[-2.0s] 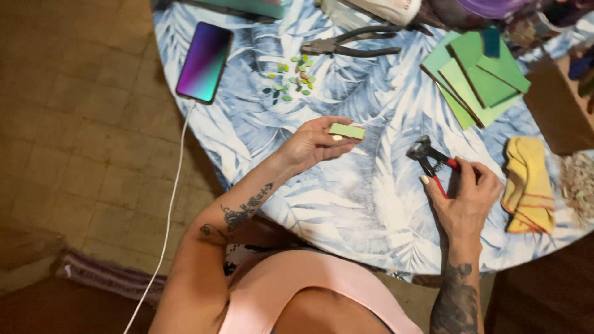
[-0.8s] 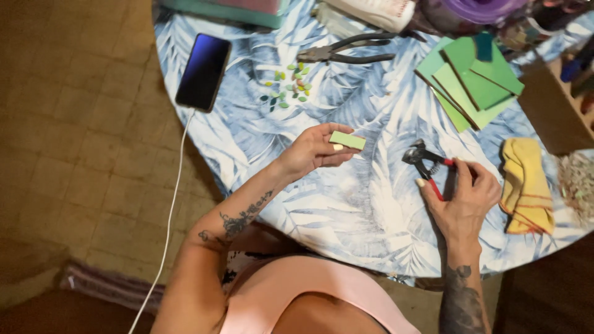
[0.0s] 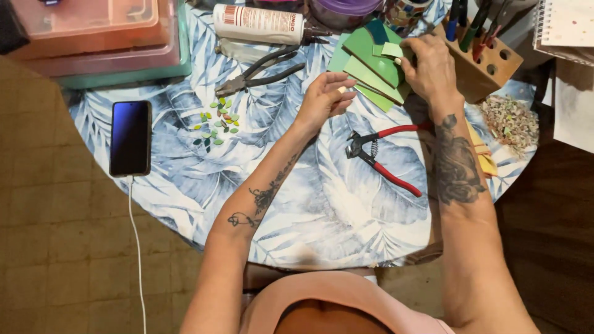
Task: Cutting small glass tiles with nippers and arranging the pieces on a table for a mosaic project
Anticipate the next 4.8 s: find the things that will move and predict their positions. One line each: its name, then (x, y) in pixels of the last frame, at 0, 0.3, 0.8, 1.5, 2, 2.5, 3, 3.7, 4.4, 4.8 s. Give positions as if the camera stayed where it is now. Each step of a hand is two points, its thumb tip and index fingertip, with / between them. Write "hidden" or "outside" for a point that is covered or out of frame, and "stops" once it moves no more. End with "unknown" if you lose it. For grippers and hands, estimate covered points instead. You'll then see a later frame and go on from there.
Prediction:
red-handled tile nippers: (373, 152) (373, 152) (373, 152) (373, 152) (373, 152) (373, 152) (373, 152) (391, 159) (396, 185) (396, 185)
small pale green glass strip: (393, 50) (387, 55) (325, 98) (326, 98) (328, 98) (319, 94) (318, 95) hidden hidden hidden
narrow green glass strip: (379, 50) (375, 49) (328, 114) (327, 114) (327, 113) (319, 110) (319, 110) (321, 107) (300, 97) (283, 88)
dark teal glass tile: (376, 32) (376, 32) (377, 28) (362, 49) (346, 65) (345, 68) (342, 65) (308, 85) (289, 76) (269, 67)
medium green glass sheet: (371, 52) (371, 52) (371, 52) (371, 52) (371, 52) (368, 45) (382, 50) (382, 50) (369, 47) (351, 78)
left hand: (342, 90)/(346, 80) (334, 93)/(338, 80) (321, 78)/(327, 80) (318, 78)/(330, 81) (323, 80)/(331, 81) (314, 76)/(322, 76) (313, 79)/(323, 79) (291, 60)/(313, 67) (265, 52)/(290, 58) (242, 45)/(270, 47)
right hand: (403, 59)/(405, 45) (394, 65)/(405, 53) (365, 37)/(390, 29) (367, 56)/(379, 50) (346, 74)/(355, 64) (367, 66)/(395, 40) (342, 78)/(351, 77) (365, 182)/(364, 160) (368, 68)/(401, 42) (337, 102)/(382, 74)

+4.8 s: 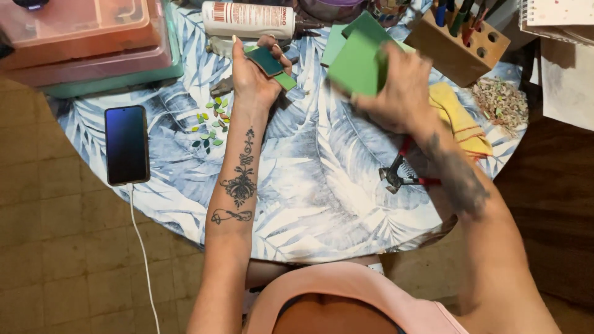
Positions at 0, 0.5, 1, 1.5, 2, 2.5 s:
medium green glass sheet: (359, 63) (330, 142) stops
dark green glass sheet: (362, 24) (366, 38) (348, 74) (332, 152) stops
pale green glass sheet: (401, 48) (401, 48) (401, 48) (401, 48) (369, 62) (309, 208)
left hand: (236, 40)/(265, 40) (233, 41)/(259, 39) (233, 39)/(258, 40) (235, 40)/(261, 41) (232, 39)/(262, 36) (230, 35)/(259, 24)
right hand: (338, 90)/(380, 60) (365, 63)/(384, 37) (342, 100)/(366, 63) (353, 108)/(362, 76) (367, 94)/(396, 43) (312, 241)/(328, 190)

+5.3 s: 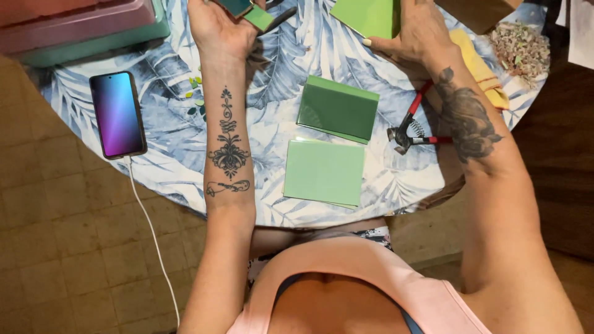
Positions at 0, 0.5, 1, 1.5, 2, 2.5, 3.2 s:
narrow green glass strip: hidden (268, 17) (265, 13) (268, 22) (271, 31) (274, 40) (267, 29)
dark teal glass tile: hidden (241, 0) outside (246, 2) (256, 9) (266, 17) (249, 5)
lime green glass sheet: (368, 16) (377, 20) (352, 19) (321, 18) (277, 14) (367, 12) (367, 8)
right hand: (370, 41)/outside (385, 27)/outside unknown

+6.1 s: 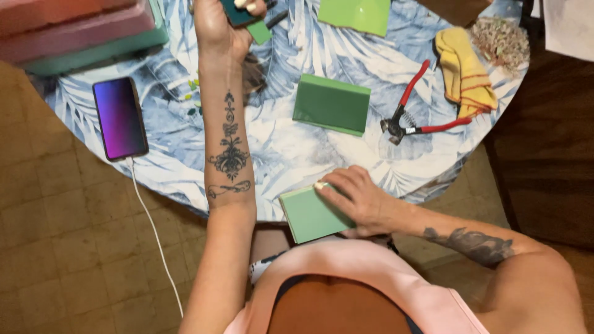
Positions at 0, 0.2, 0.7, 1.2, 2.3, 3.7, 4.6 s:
small pale green glass strip: hidden hidden hidden hidden hidden (306, 16) outside
narrow green glass strip: (259, 32) (250, 29) (247, 29) (252, 27) (253, 33) (332, 58) outside
dark teal glass tile: (238, 11) (226, 7) (222, 12) (226, 10) (230, 13) (316, 39) outside
medium green glass sheet: (335, 83) (335, 83) (335, 83) (335, 83) (341, 17) outside outside
dark green glass sheet: (331, 106) (331, 106) (331, 106) (331, 106) (341, 38) (356, 3) (356, 3)
pale green glass sheet: (290, 213) (341, 133) (344, 23) stops
mint green glass sheet: (316, 213) (344, 98) outside outside (350, 17) stops
left hand: outside outside outside outside outside (284, 1)/(321, 3) (284, 12)/(311, 15)
right hand: (336, 229)/(321, 188) (359, 140)/(356, 71) (365, 30)/outside (354, 35)/outside (355, 72)/(348, 10) (317, 34)/(322, 14) outside

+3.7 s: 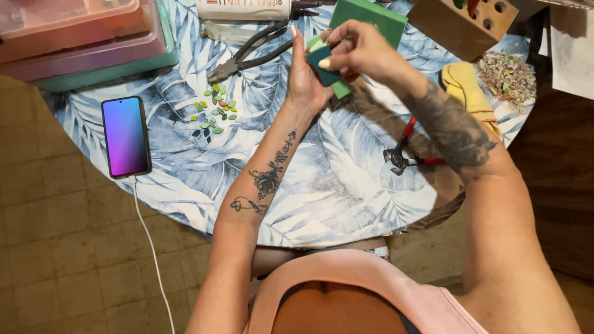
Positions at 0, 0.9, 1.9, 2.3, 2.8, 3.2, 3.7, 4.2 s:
red-handled tile nippers: (407, 153) (407, 153) (407, 153) (407, 153) (416, 144) (495, 119) (503, 124) (454, 97)
black-handled pliers: (246, 58) (246, 58) (246, 58) (246, 58) (246, 58) (252, 74) (243, 47) (236, 47)
small pale green glass strip: (315, 43) (354, 13) (364, 19) (369, 22) stops
narrow green glass strip: (339, 87) (361, 25) hidden hidden hidden hidden hidden hidden
dark teal glass tile: (324, 66) (370, 12) (371, 22) stops
left hand: (294, 31)/(330, 34) (294, 40)/(320, 42) (402, 123)/(409, 56) (390, 129)/(377, 105) (386, 198)/(392, 174) (247, 87)/(245, 72) (228, 30)/(231, 28) (289, 24)/(296, 13)
right hand: (325, 64)/(331, 44) (355, 15)/(371, 2) (436, 63)/(390, 43) (424, 166)/(427, 140) (431, 159)/(438, 151) (513, 143)/(505, 143) (523, 143)/(513, 145) (453, 116)/(465, 112)

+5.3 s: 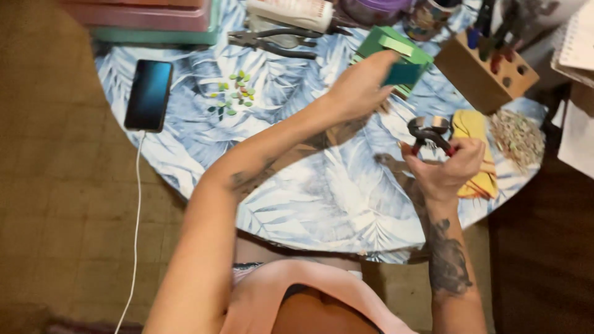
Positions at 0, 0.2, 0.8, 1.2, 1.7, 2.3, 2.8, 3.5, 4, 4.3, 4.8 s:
red-handled tile nippers: (431, 141) (429, 139) (415, 136) (372, 123) (365, 124) (364, 133) (374, 125) (450, 127) (434, 83) (445, 75) (426, 93)
dark teal glass tile: (403, 74) (357, 95) (327, 119) (324, 123) (322, 125) (319, 132) (315, 136) (389, 108) (392, 99) (405, 78) (400, 80)
small dark teal glass piece: hidden hidden hidden hidden hidden hidden (332, 138) (381, 129) (363, 131) (350, 127) (328, 120)
left hand: (388, 88)/(397, 61) (357, 113)/(353, 93) (330, 120)/(336, 116) (324, 124)/(332, 117) (325, 126)/(331, 120) (311, 104)/(341, 122) (324, 119)/(349, 129) (382, 123)/(389, 125) (365, 126)/(372, 122) (341, 134)/(356, 121) (330, 129)/(334, 110)
right hand: (406, 142)/(451, 148) (404, 143)/(448, 148) (404, 147)/(421, 116) (386, 143)/(386, 122) (379, 143)/(378, 120) (379, 149)/(378, 136) (388, 146)/(384, 135) (409, 132)/(416, 131) (398, 97)/(412, 96) (416, 78)/(427, 83) (401, 98)/(404, 100)

